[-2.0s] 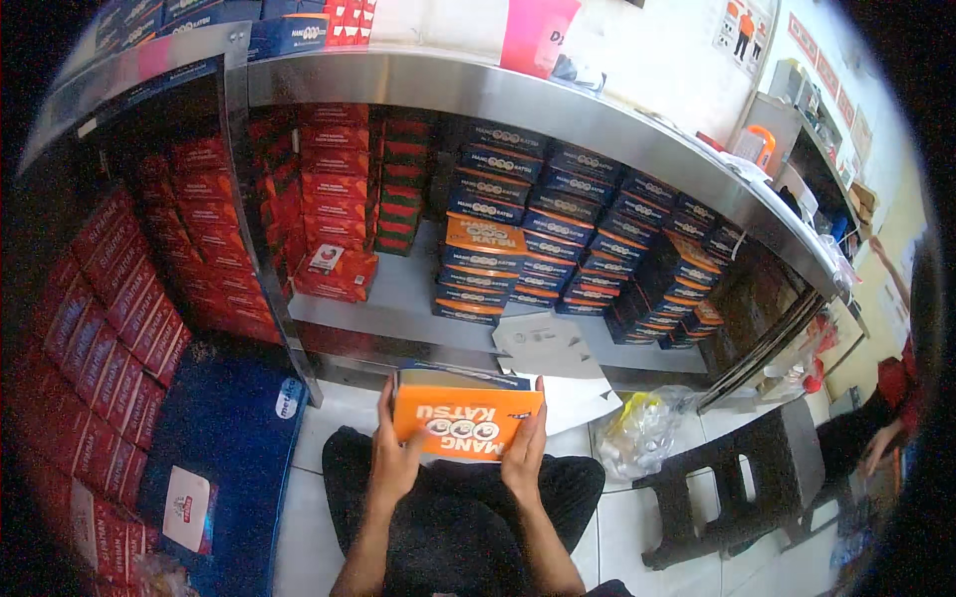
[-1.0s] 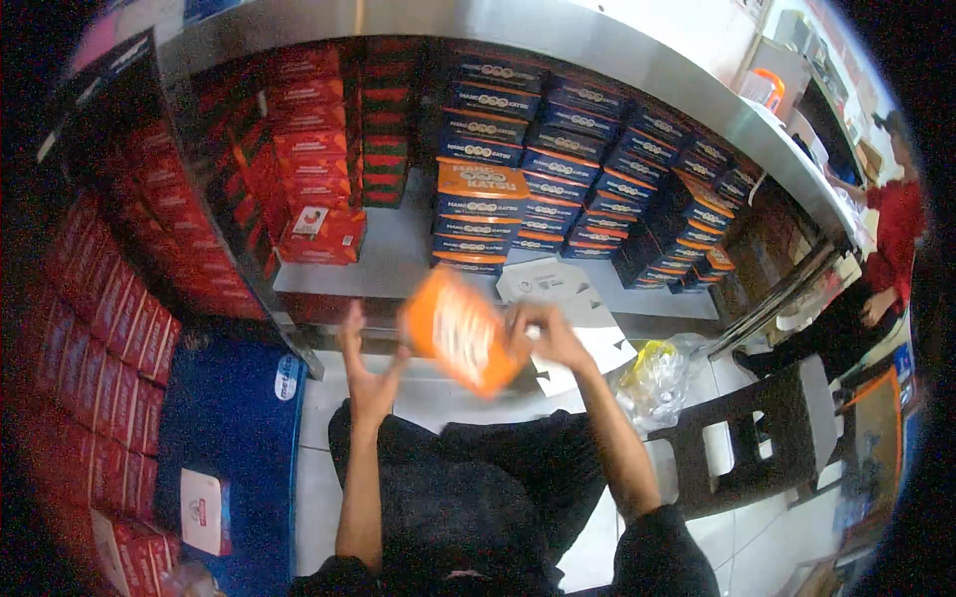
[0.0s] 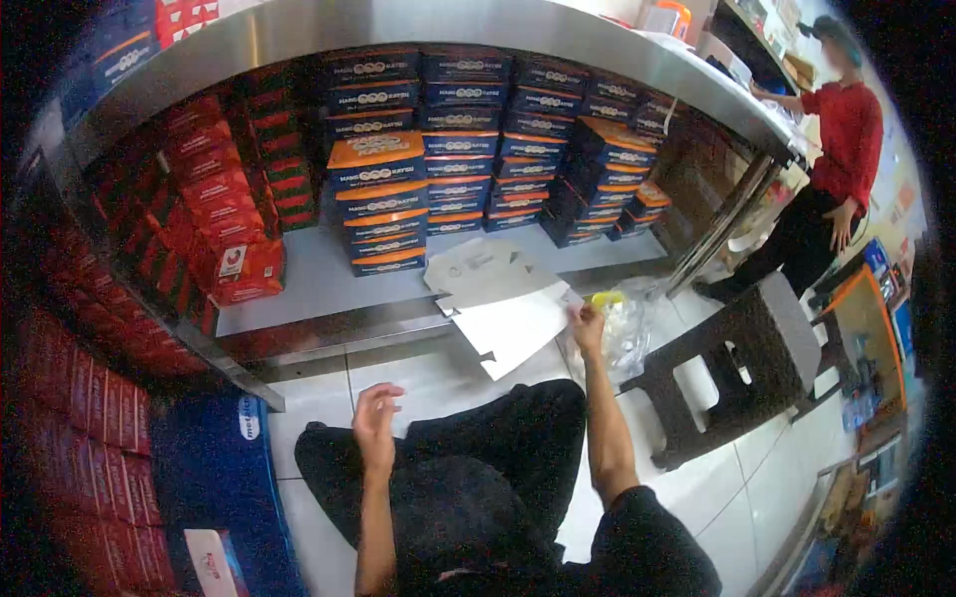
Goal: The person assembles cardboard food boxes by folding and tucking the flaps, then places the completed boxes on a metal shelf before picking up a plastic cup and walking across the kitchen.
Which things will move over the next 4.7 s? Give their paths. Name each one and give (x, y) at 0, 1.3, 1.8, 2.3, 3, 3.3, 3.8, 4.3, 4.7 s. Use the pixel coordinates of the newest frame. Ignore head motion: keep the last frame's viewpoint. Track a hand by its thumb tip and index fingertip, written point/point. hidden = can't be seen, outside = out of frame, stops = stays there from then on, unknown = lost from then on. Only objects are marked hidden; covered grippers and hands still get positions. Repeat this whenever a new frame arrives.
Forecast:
orange and blue food box: (500, 303) (393, 375) (374, 404) (347, 400) (331, 424) (332, 447) (356, 386) (368, 455) (341, 442)
orange and blue food box: hidden (493, 285) (477, 306) stops
left hand: (386, 400)/(387, 389) (413, 413)/(409, 400) (393, 408)/(383, 397) (390, 413)/(387, 392) (377, 407)/(343, 390) (388, 411)/(365, 402) (381, 458)/(377, 435) (362, 425)/(325, 412) (341, 418)/(311, 413)
right hand: (565, 306)/(573, 304) (576, 309)/(598, 310) (453, 435)/(430, 410) (412, 426)/(410, 380) (395, 437)/(397, 409) (400, 448)/(405, 406) (455, 404)/(443, 366) (410, 453)/(423, 388) (402, 454)/(400, 438)

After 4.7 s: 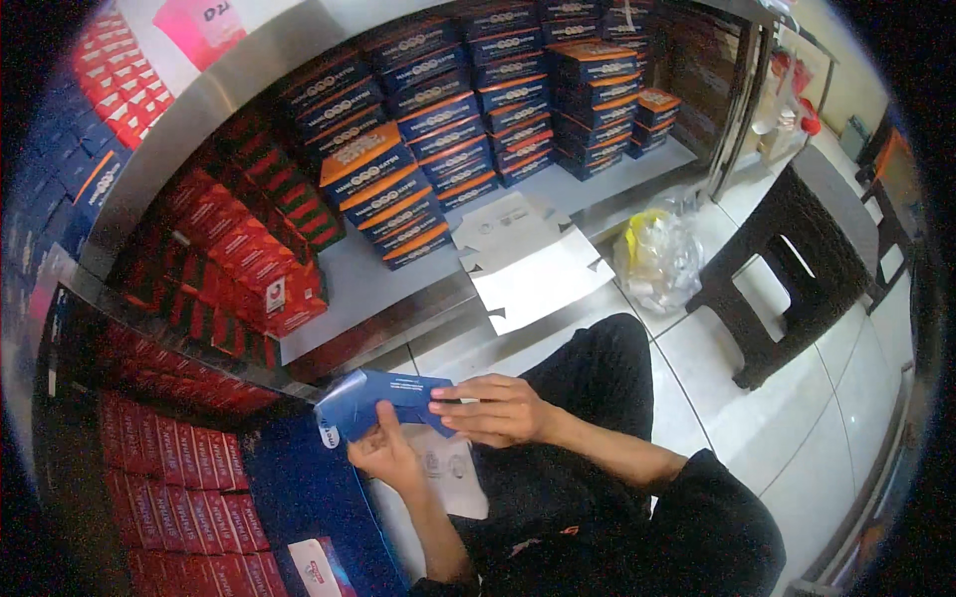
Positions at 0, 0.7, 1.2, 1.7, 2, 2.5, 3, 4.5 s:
orange and blue food box: (400, 425) (415, 347) (422, 366) (409, 389) (417, 390) (431, 391) (443, 396) (346, 147)
left hand: (397, 403)/(372, 404) (413, 392)/(407, 391) (364, 414)/(350, 387) (389, 412)/(371, 394) (393, 435)/(371, 400) (405, 423)/(363, 413) (416, 410)/(402, 395) (363, 444)/(357, 431)
right hand: (457, 427)/(449, 411) (468, 387)/(442, 367) (481, 364)/(487, 326) (464, 396)/(472, 342) (477, 356)/(487, 312) (482, 361)/(483, 316) (477, 373)/(483, 332) (385, 199)/(397, 181)

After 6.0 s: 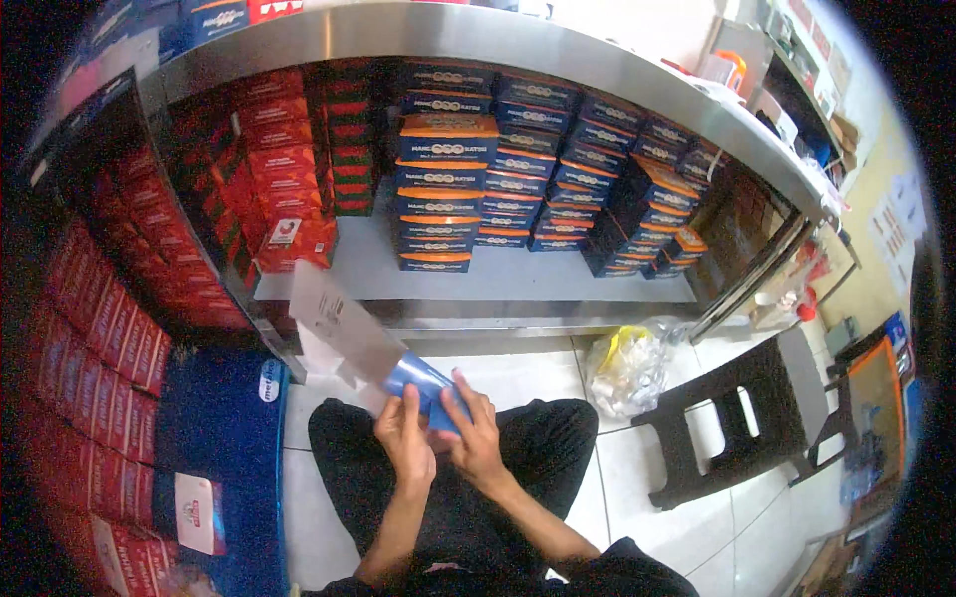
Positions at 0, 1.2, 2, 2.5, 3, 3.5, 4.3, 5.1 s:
orange and blue food box: (381, 355) (423, 375) (344, 426) (385, 367) (433, 363) (372, 385) (455, 395) (430, 408)
left hand: (408, 390)/(420, 396) (418, 479)/(413, 434) (353, 416)/(346, 412) (349, 405)/(349, 398) (339, 397)/(325, 376) (353, 414)/(326, 384) (395, 413)/(356, 381) (359, 419)/(337, 386)
right hand: (433, 438)/(435, 397) (510, 355)/(509, 349) (399, 446)/(390, 425) (419, 412)/(408, 382) (458, 388)/(508, 356) (466, 399)/(467, 368) (499, 384)/(504, 346) (467, 405)/(470, 367)

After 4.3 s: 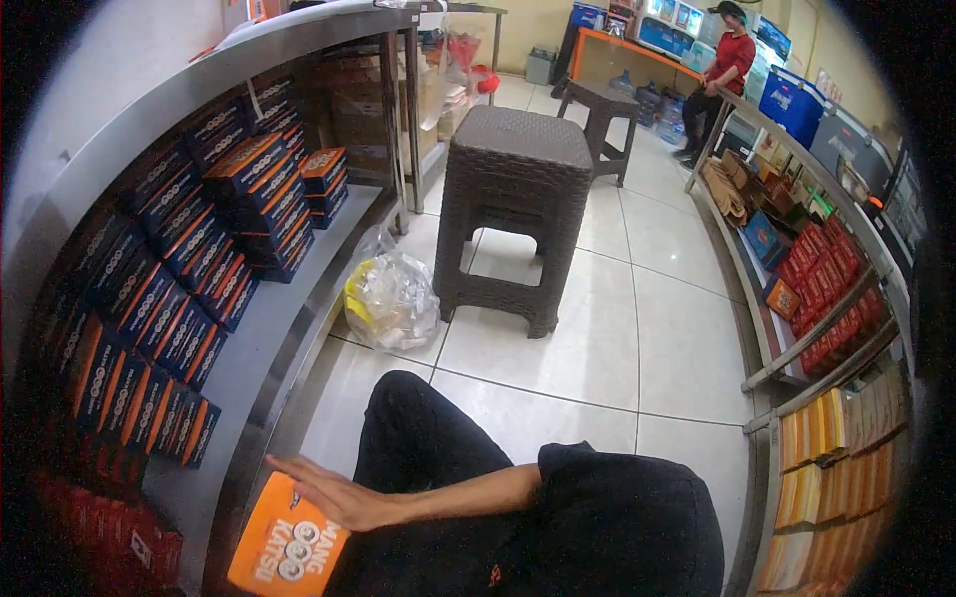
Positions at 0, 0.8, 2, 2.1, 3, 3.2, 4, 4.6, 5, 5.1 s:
orange and blue food box: (291, 540) (299, 557) (58, 375) (69, 349) (61, 340) stops
orange and blue food box: (246, 164) (246, 164) (246, 164) (246, 164) (258, 158) (216, 187) (70, 331) (60, 339) hidden hidden
left hand: (301, 582)/outside outside outside outside (290, 574)/(286, 567) (269, 569)/(264, 562) (60, 346)/(28, 370) (55, 365)/(40, 390) unknown
right hand: (297, 493)/(268, 461) (312, 523)/(282, 494) (83, 373)/(98, 397) (67, 351)/(79, 372) (265, 151)/(269, 168) (223, 197)/(232, 213) (80, 345)/(84, 271) (74, 335)/(81, 286) (157, 306)/(155, 273) (241, 247)/(244, 234)

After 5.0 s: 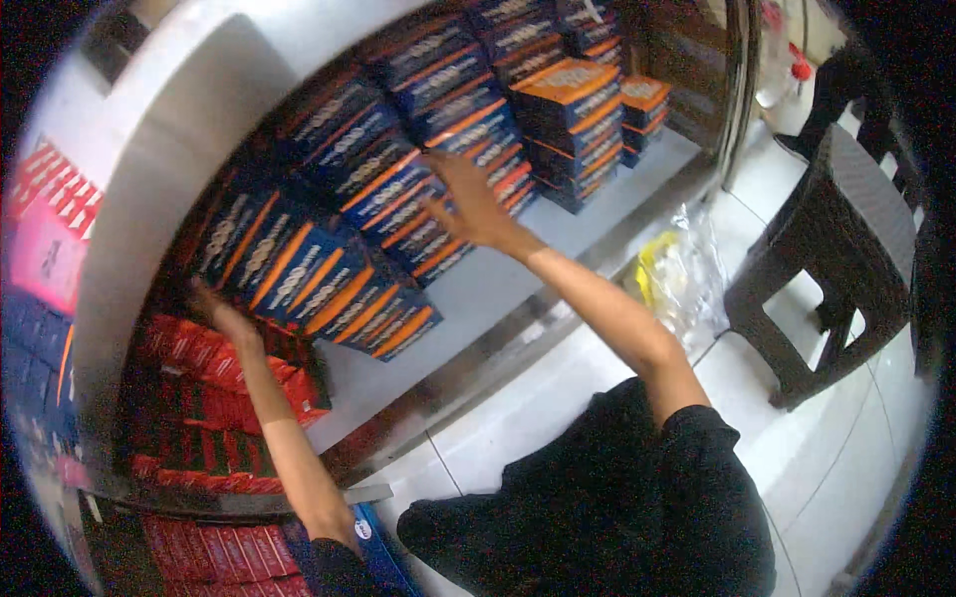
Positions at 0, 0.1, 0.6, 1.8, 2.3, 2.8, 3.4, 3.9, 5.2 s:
tall stack of food boxes: (571, 131) (571, 131) (590, 117) (424, 250) (424, 230) (453, 241) stops
short stack of food boxes: (641, 118) (641, 118) (641, 118) (641, 118) (641, 118) (664, 115) (690, 147) (696, 168) (367, 161)
left hand: (201, 280)/(199, 275) (224, 282)/(200, 299) (601, 128)/(588, 84) (450, 252)/(428, 195) (492, 230)/(496, 178) (548, 300)/(530, 276) (665, 236)/(665, 195) (715, 214)/(710, 144) (213, 265)/(224, 247)
right hand: (421, 200)/(427, 160) (555, 162)/(563, 147) (608, 181)/(611, 194) (487, 290)/(513, 259) (529, 261)/(539, 222) (675, 151)/(681, 160) (676, 185)/(680, 188) (676, 204)/(676, 196) (424, 122)/(448, 97)

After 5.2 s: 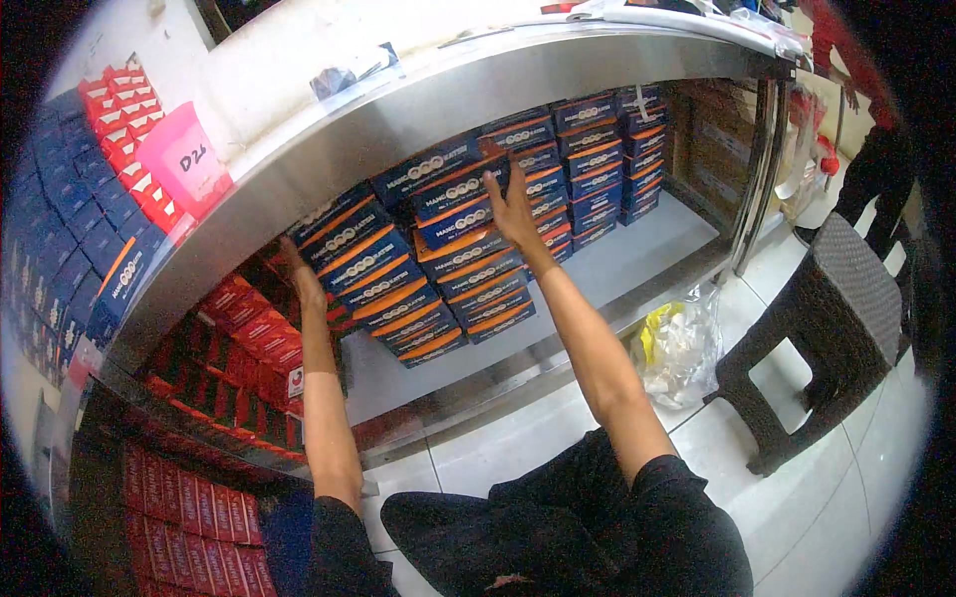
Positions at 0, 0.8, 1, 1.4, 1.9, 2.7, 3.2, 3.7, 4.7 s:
pink plastic cup: (187, 161) (187, 161) (187, 161) (187, 161) (187, 161) (187, 161) (187, 161) (187, 161) (818, 212)
left hand: (284, 243)/(291, 233) (313, 244)/(305, 236) (297, 253)/(274, 245) (362, 217)/(359, 198) (337, 271)/(282, 243) (332, 309)/(347, 298) (335, 315)/(329, 301) (185, 201)/(113, 212) (806, 226)/(778, 143)
right hand: (491, 175)/(511, 159) (511, 186)/(533, 165) (570, 351)/(585, 318) (621, 411)/(630, 406) (623, 403)/(631, 399) (625, 401)/(630, 399) (614, 405)/(621, 402) (615, 422)/(627, 409) outside

